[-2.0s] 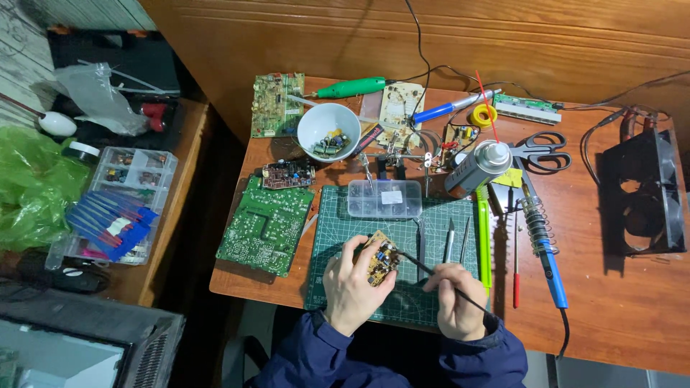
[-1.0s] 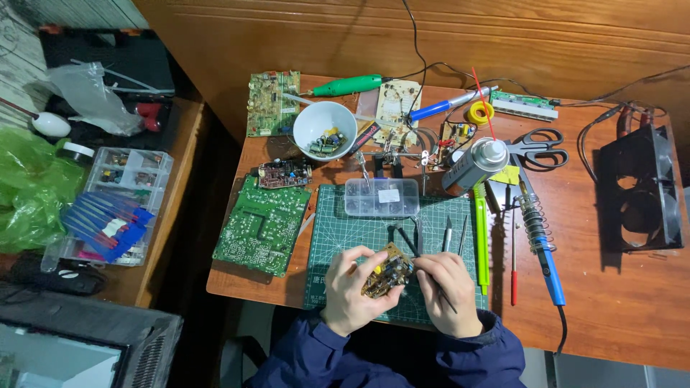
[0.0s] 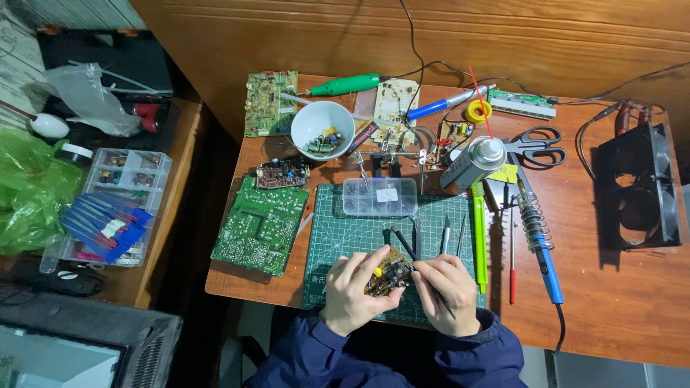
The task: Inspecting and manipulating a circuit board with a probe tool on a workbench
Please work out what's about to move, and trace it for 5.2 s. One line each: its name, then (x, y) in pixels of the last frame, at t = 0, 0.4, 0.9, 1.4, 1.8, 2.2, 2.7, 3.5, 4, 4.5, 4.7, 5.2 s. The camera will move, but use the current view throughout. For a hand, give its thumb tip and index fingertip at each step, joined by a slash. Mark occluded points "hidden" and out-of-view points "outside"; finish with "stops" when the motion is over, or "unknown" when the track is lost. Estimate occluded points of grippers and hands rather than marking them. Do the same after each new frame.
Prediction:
small tan circuit board: (386, 272) (379, 260) stops
thin black brush probe: (423, 273) (450, 272) (440, 286) (444, 288) (441, 290) (447, 288) (452, 289) (445, 287) (451, 285) (461, 287) stops
left hand: (399, 283)/(386, 249) (391, 272)/(373, 234) (388, 270)/(370, 232) (388, 275)/(372, 235) (389, 273)/(372, 234) stops
right hand: (415, 272)/(415, 268) (444, 274)/(434, 263) (432, 286)/(420, 273) (444, 286)/(433, 281) (438, 286)/(426, 285) (449, 282)/(437, 280) (455, 283)/(445, 284) (439, 280)/(427, 283) (452, 284)/(440, 280) (468, 285)/(453, 281) stops

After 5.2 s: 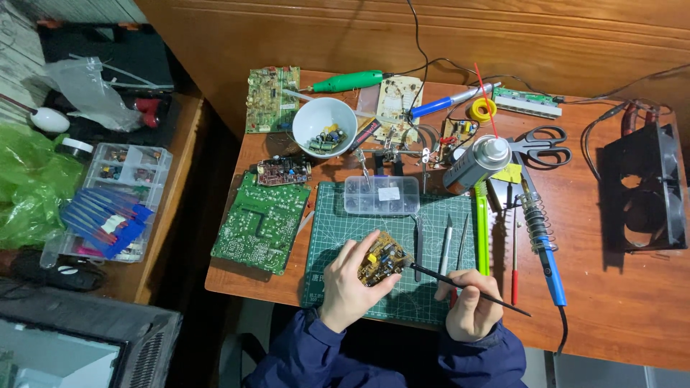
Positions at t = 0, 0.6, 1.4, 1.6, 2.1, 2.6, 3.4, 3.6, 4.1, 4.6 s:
thin black brush probe: (466, 288) (460, 286) (451, 286) (441, 284) (444, 284) (442, 281) (454, 283) (446, 282) (447, 279) (452, 285)
right hand: (472, 289)/(458, 279) (462, 282)/(449, 277) (447, 282)/(435, 280) (433, 278)/(427, 282) (437, 279)/(428, 282) (436, 277)/(427, 278) (454, 276)/(442, 275) (445, 275)/(434, 271) (450, 273)/(438, 274) (456, 276)/(444, 271)

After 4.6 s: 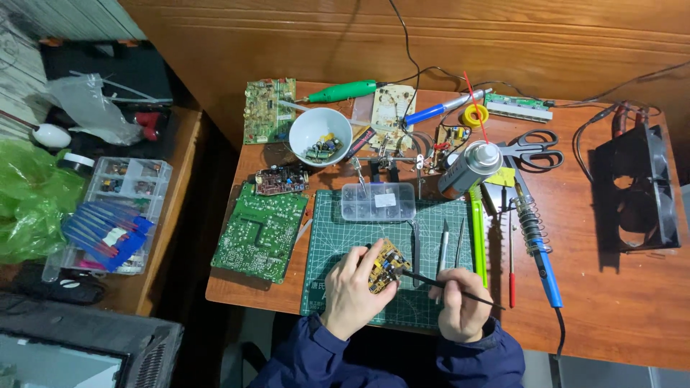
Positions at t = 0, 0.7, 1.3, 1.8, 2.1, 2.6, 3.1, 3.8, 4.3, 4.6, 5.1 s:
thin black brush probe: (448, 289) (443, 278) (453, 286) (449, 288) (450, 287) (466, 293) (455, 276) (428, 281) (425, 282) (435, 280) (449, 298)
right hand: (453, 280)/(441, 276) (430, 270)/(425, 271) (443, 274)/(436, 276) (440, 278)/(432, 283) (438, 276)/(432, 281) (455, 280)/(442, 278) (446, 275)/(432, 266) (409, 282)/(405, 270) (409, 282)/(402, 274) (413, 280)/(413, 265) (447, 284)/(439, 292)

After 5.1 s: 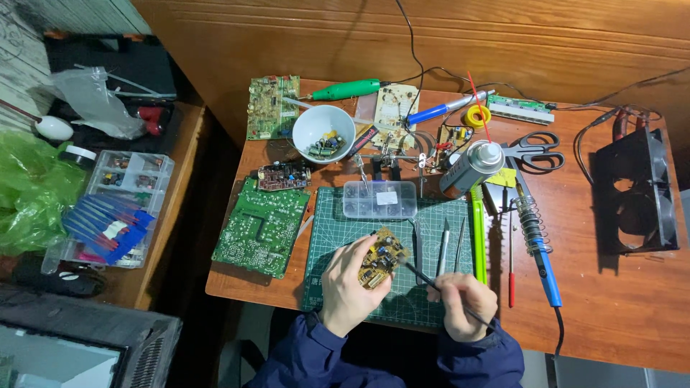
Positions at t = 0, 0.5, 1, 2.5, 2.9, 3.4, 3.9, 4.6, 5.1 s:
thin black brush probe: (450, 295) (444, 303) (448, 301) (440, 300) (439, 288) (434, 287) (453, 287) stops
left hand: (386, 273)/(373, 237) (384, 272)/(372, 238) (383, 270)/(378, 241) (385, 272)/(374, 239) (388, 271)/(374, 237) (384, 274)/(376, 241) (389, 278)/(384, 242) (390, 285)/(385, 235) (391, 286)/(387, 238)
right hand: (447, 282)/(439, 289) (431, 282)/(425, 299) (442, 279)/(432, 296) (413, 292)/(417, 294) (429, 282)/(427, 285) (417, 283)/(415, 284) (439, 279)/(433, 279) (434, 279)/(427, 288) (437, 282)/(431, 289)

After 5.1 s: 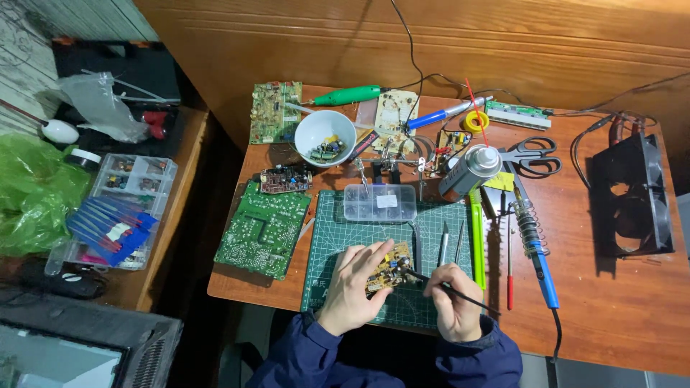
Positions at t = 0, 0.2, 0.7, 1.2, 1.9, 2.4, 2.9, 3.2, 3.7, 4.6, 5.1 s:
thin black brush probe: (447, 290) (444, 295) (447, 297) (437, 281) (440, 277) (445, 283) (442, 276) (447, 280) (445, 290) (451, 289) (437, 293)
left hand: (391, 289)/(387, 241) (390, 288)/(389, 241) (391, 289)/(392, 247) (380, 286)/(388, 245) (382, 287)/(388, 245) (382, 289)/(387, 246) (381, 285)/(389, 248) (378, 287)/(390, 249) (383, 286)/(383, 244) (386, 284)/(381, 244) (383, 285)/(371, 242)
right hand: (437, 284)/(430, 291) (429, 289)/(423, 295) (435, 292)/(422, 298) (420, 282)/(412, 271) (418, 280)/(417, 270) (419, 279)/(423, 278) (421, 276)/(419, 269) (415, 279)/(422, 273) (417, 279)/(416, 274) (425, 278)/(426, 278) (413, 281)/(409, 275)

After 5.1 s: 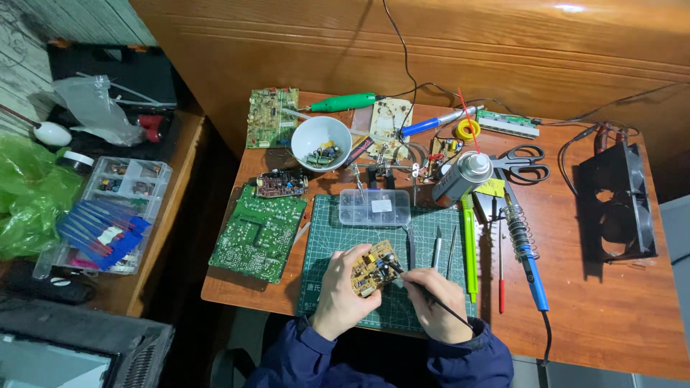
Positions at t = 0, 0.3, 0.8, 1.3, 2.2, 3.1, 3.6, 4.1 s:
thin black brush probe: (430, 296) (432, 294) (445, 292) (438, 295) (442, 288) (438, 290) (446, 289) (440, 289)
left hand: (377, 289)/(365, 246) (377, 290)/(373, 252) (379, 290)/(372, 250) (380, 291)/(375, 251) (376, 292)/(379, 256) (379, 288)/(369, 250) stops
right hand: (406, 284)/(403, 279) (405, 285)/(405, 277) (421, 282)/(423, 285) (414, 280)/(412, 282) (411, 281)/(422, 286) (422, 279)/(419, 292) (424, 278)/(419, 274) (417, 281)/(416, 276)

